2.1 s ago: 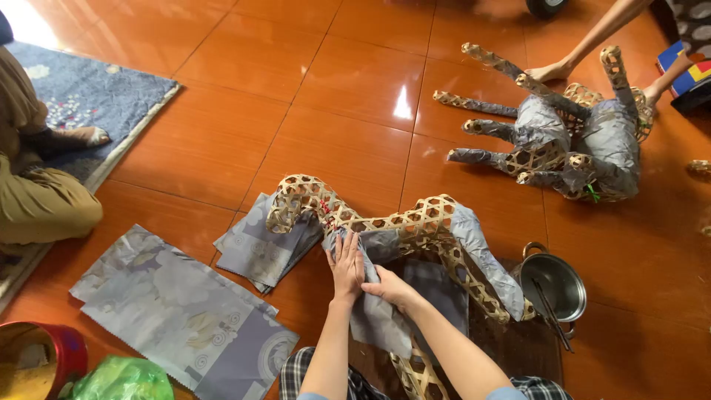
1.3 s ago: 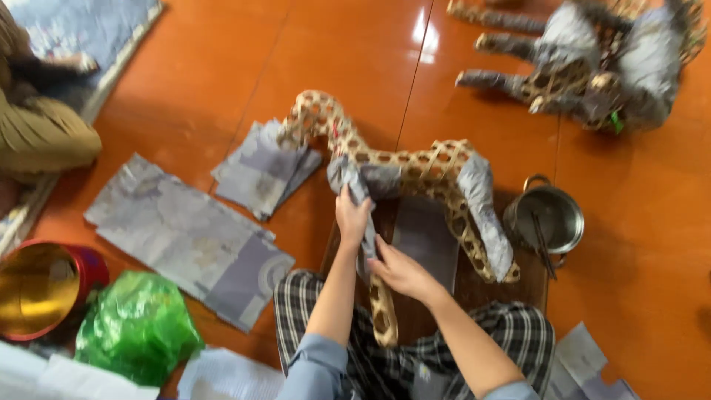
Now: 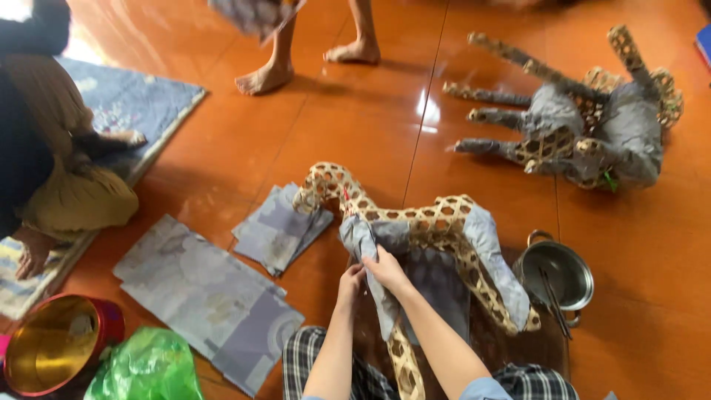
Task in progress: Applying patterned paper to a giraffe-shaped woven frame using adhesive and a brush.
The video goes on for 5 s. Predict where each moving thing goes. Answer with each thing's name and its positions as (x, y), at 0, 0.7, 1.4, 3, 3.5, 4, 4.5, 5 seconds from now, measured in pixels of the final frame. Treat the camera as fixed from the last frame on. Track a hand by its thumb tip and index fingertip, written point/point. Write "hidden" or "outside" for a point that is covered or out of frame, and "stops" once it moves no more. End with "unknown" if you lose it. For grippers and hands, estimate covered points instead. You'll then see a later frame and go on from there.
woven bamboo giraffe frame: (402, 226) (406, 224) (405, 227) (408, 226) (410, 227) (414, 210) (317, 154) (320, 199)
crumpled gray patterned paper: (372, 267) (371, 264) (376, 270) (375, 265) (375, 262) (382, 232) (392, 220) (378, 251)
left hand: (371, 267)/(368, 266) (371, 250)/(367, 246) (388, 262)/(383, 257) (354, 286)/(369, 289) (386, 261)/(393, 261) (398, 323)/(378, 292) (363, 272)/(372, 252) (381, 298)/(387, 287)
right hand: (357, 259)/(373, 245) (363, 257)/(376, 246) (402, 300)/(393, 299) (379, 323)/(384, 293) (404, 321)/(390, 342) (411, 302)/(405, 280) (464, 321)/(467, 315) (490, 315)/(472, 312)

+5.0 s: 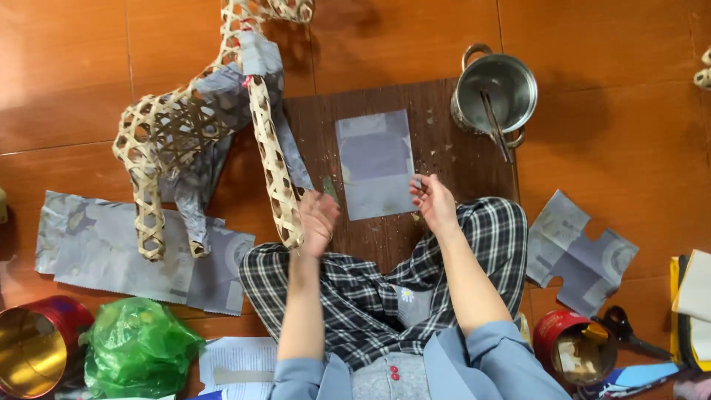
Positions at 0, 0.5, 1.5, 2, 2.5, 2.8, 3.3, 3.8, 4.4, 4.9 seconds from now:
left hand: (308, 203)/(315, 187) (358, 210)/(357, 205) (366, 223)/(362, 207) (366, 222)/(362, 208) (366, 222)/(364, 206) (366, 222)/(359, 204) (366, 222)/(359, 200) (369, 218)/(360, 197) (377, 217)/(367, 201) (361, 211)/(342, 199)
right hand: (431, 172)/(415, 175) (391, 204)/(390, 199) (366, 226)/(365, 222) (361, 227)/(362, 224) (358, 226)/(359, 222) (361, 226)/(360, 222) (369, 220)/(368, 219) (368, 223)/(366, 217) (378, 217)/(377, 213) (455, 154)/(456, 147)

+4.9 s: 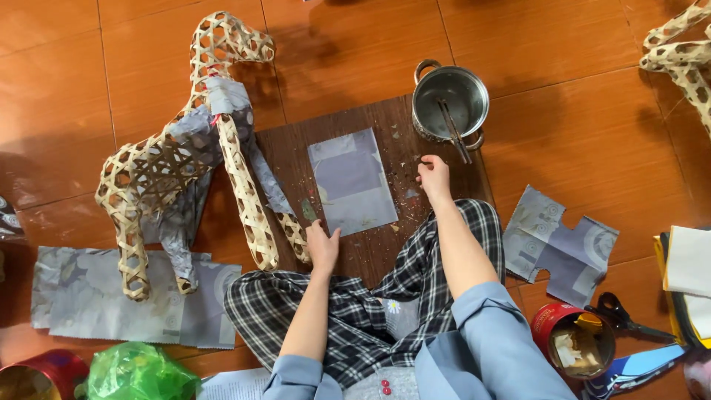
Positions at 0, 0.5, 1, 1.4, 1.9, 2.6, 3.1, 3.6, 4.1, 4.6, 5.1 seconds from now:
small rectangular purple-gray paper sheet: (352, 181) (349, 184) (348, 179) (341, 174) (352, 182) (339, 188) (337, 185) (336, 184) (341, 187) stops
wooden stick glue brush: (454, 131) (454, 131) (454, 131) (454, 131) (454, 131) (462, 125) (416, 157) (321, 179) (353, 245) (380, 240) (378, 206)
left hand: (340, 232)/(321, 223) (342, 231)/(325, 225) (318, 219)/(312, 221) (298, 218)/(323, 214) (314, 215)/(326, 212) (335, 226)/(317, 221) (331, 222)/(328, 224) (327, 225)/(321, 223) (328, 220)/(335, 222) (324, 229)/(330, 222) (323, 230)/(327, 224)
right hand: (421, 167)/(422, 160) (375, 209)/(384, 209) (365, 185)/(367, 177) (363, 168)/(365, 164) (367, 211)/(374, 190) (466, 149)/(472, 136) (433, 189)/(421, 184) (353, 208)/(342, 188) (377, 266)/(374, 254) (402, 264)/(403, 252) (399, 242)/(400, 227)

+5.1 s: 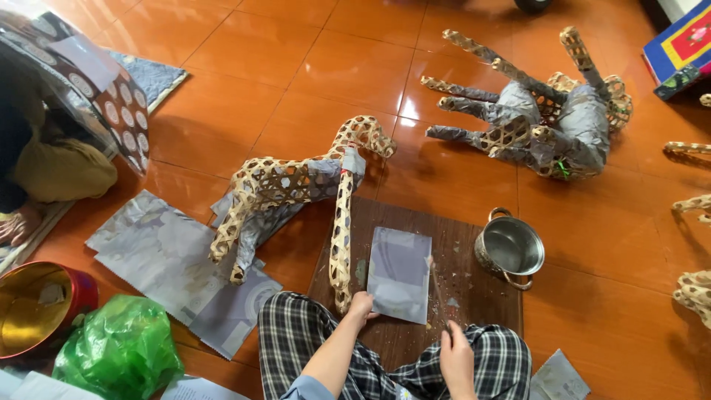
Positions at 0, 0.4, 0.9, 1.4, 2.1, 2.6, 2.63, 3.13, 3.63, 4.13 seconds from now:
wooden stick glue brush: (439, 294) (508, 265) (500, 256) (493, 260) (501, 271) (502, 269) (502, 269) (501, 269) (502, 270) (496, 269)
right hand: (446, 333)/(449, 322) (506, 295)/(511, 287) (499, 276)/(507, 270) (495, 284)/(490, 281) (500, 287)/(493, 283) stops

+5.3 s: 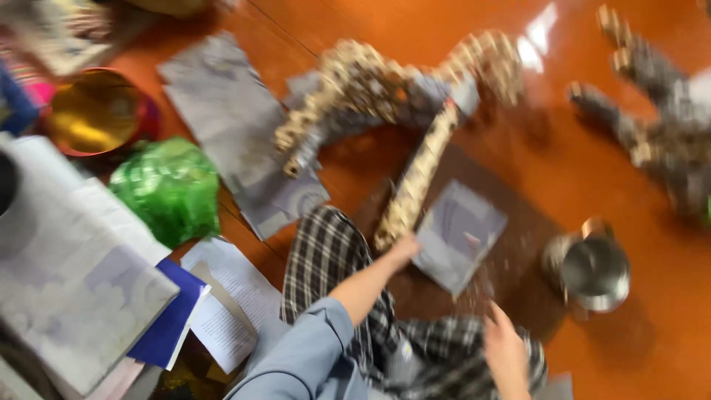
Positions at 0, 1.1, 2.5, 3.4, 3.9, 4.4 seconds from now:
wooden stick glue brush: (487, 298) (481, 285) (480, 244) (571, 283) (443, 203) (432, 198)
left hand: (424, 249)/(424, 240) (417, 243)/(421, 243) (414, 244)/(416, 241) (432, 253)/(422, 250) (423, 244)/(412, 243) (407, 227)/(404, 226)
right hand: (488, 329)/(497, 301) (463, 330)/(472, 310) (487, 284)/(488, 265) (548, 309)/(556, 303) (438, 236)/(440, 226) (428, 229)/(430, 220)

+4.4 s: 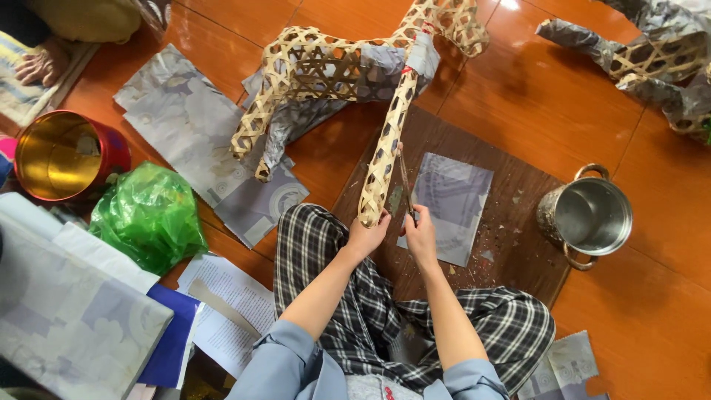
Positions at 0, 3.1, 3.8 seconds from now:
wooden stick glue brush: (405, 183) (580, 242) (582, 251)
left hand: (389, 217)/(387, 215) (29, 230)/(26, 246) (50, 240)/(10, 243)
right hand: (409, 216)/(411, 205) (597, 266)/(593, 256) (442, 242)/(440, 249)

